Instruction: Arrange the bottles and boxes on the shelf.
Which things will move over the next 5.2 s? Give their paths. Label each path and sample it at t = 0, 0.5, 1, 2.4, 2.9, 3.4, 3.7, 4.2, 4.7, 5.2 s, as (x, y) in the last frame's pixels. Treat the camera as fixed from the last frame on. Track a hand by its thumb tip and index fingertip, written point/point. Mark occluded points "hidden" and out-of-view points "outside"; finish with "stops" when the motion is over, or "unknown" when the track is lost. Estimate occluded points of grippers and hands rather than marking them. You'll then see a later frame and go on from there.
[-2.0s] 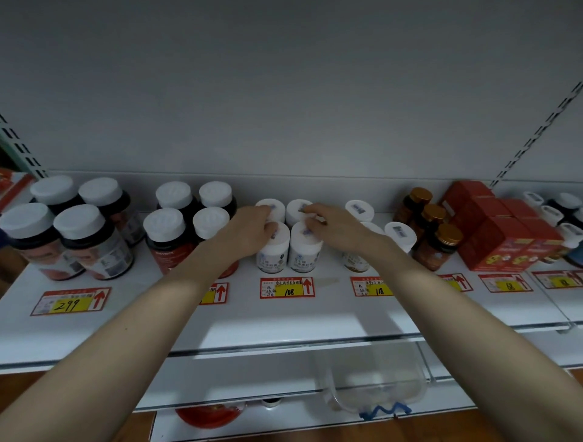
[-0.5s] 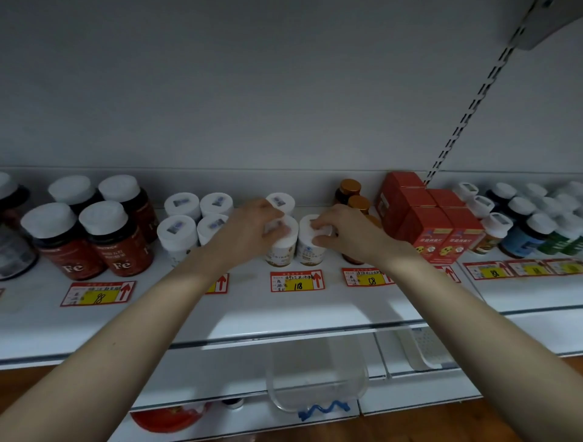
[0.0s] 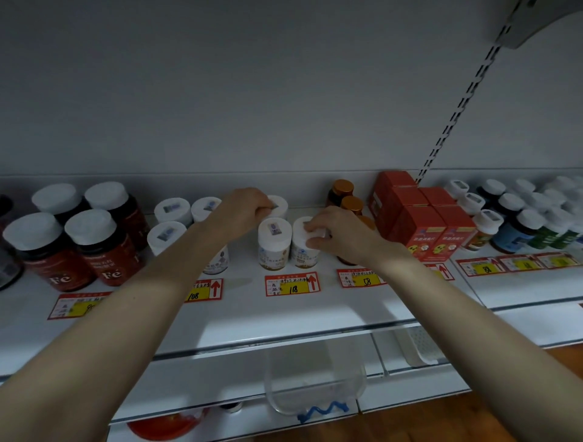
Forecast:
red carton: (417, 232) (417, 232) (417, 232) (417, 232) (417, 232) (417, 232) (417, 232) (408, 234) (405, 237) (410, 236)
red carton: (449, 233) (449, 233) (449, 233) (449, 233) (449, 233) (449, 233) (449, 233) (445, 234) (436, 234) (442, 234)
left hand: (267, 206)/(271, 200) (269, 207)/(272, 200) (292, 192)/(291, 189) (330, 170)/(340, 165) (336, 197)/(348, 180) (336, 195)/(349, 183) (351, 171)/(354, 159) (434, 234)/(432, 204) (434, 234)/(432, 208) (436, 220)/(431, 196)
right hand: (306, 238)/(302, 220) (306, 237)/(301, 220) (354, 225)/(352, 219) (366, 233)/(362, 218) (370, 233)/(362, 215) (370, 232)/(362, 214) (385, 242)/(377, 230) (465, 225)/(460, 209) (457, 232)/(444, 206) (461, 228)/(446, 202)

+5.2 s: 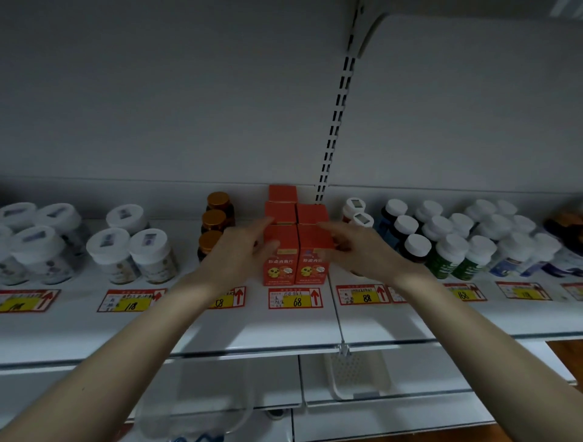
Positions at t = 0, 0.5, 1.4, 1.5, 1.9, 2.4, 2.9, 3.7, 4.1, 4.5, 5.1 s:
left hand: (280, 239)/(284, 213) (285, 219)/(283, 203) (283, 180)/(271, 190) (300, 181)/(279, 187) (296, 196)/(279, 193) (297, 194)/(274, 197) (302, 196)/(275, 197) (286, 209)/(264, 207) (277, 208)/(258, 212) (277, 216)/(258, 219) (287, 268)/(277, 263)
right hand: (317, 250)/(312, 220) (311, 212)/(306, 206) (319, 210)/(312, 207) (318, 211)/(312, 208) (318, 213)/(312, 206) (316, 215)/(313, 203) (316, 214)/(313, 203) (316, 204)/(317, 197) (322, 205)/(320, 215) (316, 213)/(312, 224) (341, 237)/(333, 244)

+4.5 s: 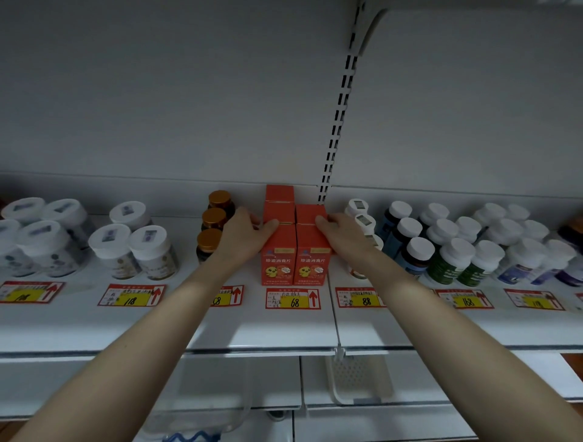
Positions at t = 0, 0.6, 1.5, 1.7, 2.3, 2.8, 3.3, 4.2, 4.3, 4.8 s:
left hand: (276, 216)/(257, 218) (280, 268)/(272, 263) (366, 246)/(360, 243) (380, 257)/(366, 244) (373, 267)/(356, 253) (371, 266)/(352, 252) (371, 267)/(352, 253) (414, 271)/(395, 256) stops
right hand: (315, 214)/(313, 225) (338, 238)/(330, 245) (419, 231)/(414, 225) (395, 213)/(391, 213) (362, 220)/(360, 222) (367, 198)/(362, 198) (354, 200)/(350, 202) (401, 220)/(407, 225) (400, 220)/(408, 224) (402, 210)/(407, 215)

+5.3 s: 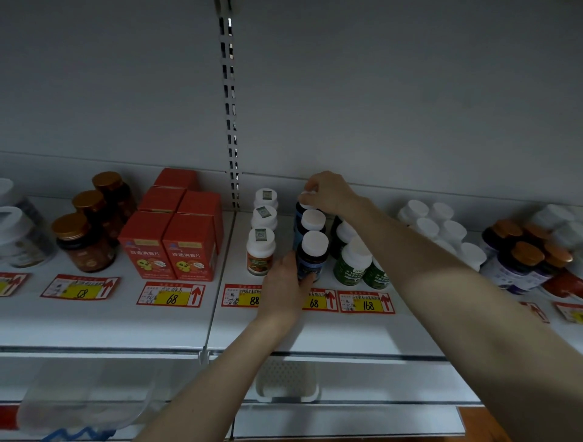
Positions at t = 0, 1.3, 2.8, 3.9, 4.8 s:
left hand: (310, 267)/(299, 251) (359, 255)/(347, 234) (361, 224)/(346, 221) (361, 207)/(350, 206) (407, 198)/(396, 185)
right hand: (298, 196)/(307, 193) (390, 258)/(382, 238) (372, 222)/(373, 213) (405, 222)/(391, 219) (447, 268)/(440, 264)

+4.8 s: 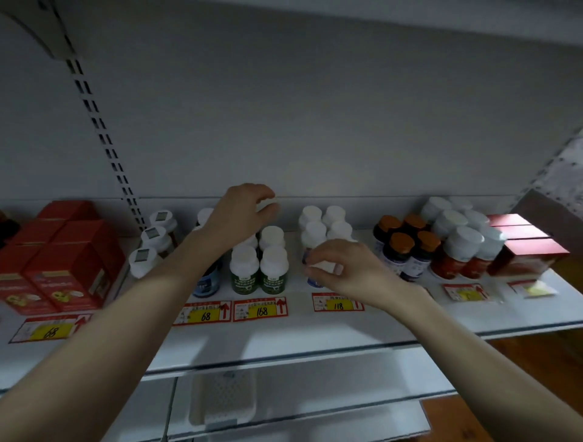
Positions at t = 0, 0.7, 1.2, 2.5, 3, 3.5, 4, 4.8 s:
left hand: (277, 204)/(272, 194) (331, 253)/(327, 239) (331, 254)/(315, 253) (316, 236)/(319, 218) (311, 223)/(314, 205) (314, 215)/(318, 204) (310, 197)/(311, 194) (313, 203)/(316, 215)
right hand: (304, 265)/(305, 262) (358, 249)/(355, 232) (348, 250)/(344, 233) (335, 229)/(335, 219) (331, 214)/(336, 208) (335, 214)/(335, 207) (350, 191)/(349, 191) (349, 207)/(341, 209)

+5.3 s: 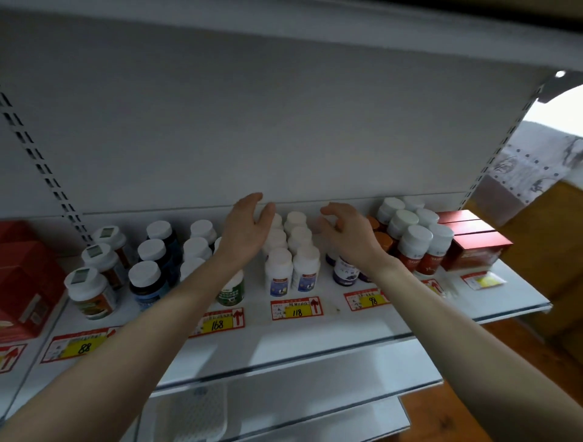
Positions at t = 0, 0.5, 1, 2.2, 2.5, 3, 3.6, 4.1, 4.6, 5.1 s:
purple bottle with orange cap: (346, 268) (346, 268) (357, 263) (352, 261) (352, 261) (358, 260) (378, 249) stops
purple bottle with orange cap: (369, 270) (369, 270) (376, 258) (377, 258) (377, 258) (376, 258) (386, 266) stops
left hand: (270, 201)/(260, 189) (314, 229)/(308, 212) (362, 253)/(357, 239) (346, 228)/(344, 221) (364, 220)/(344, 209) (359, 253)/(353, 224) (390, 224)/(380, 207) (437, 243)/(421, 219) (432, 240)/(420, 226) (431, 240)/(419, 222)
right hand: (319, 215)/(321, 204) (409, 266)/(407, 255) (387, 248)/(390, 243) (364, 221)/(365, 220) (367, 226)/(364, 210) (372, 252)/(360, 222) (412, 223)/(402, 206) (443, 241)/(438, 218) (438, 237)/(433, 225) (439, 238)/(434, 226)

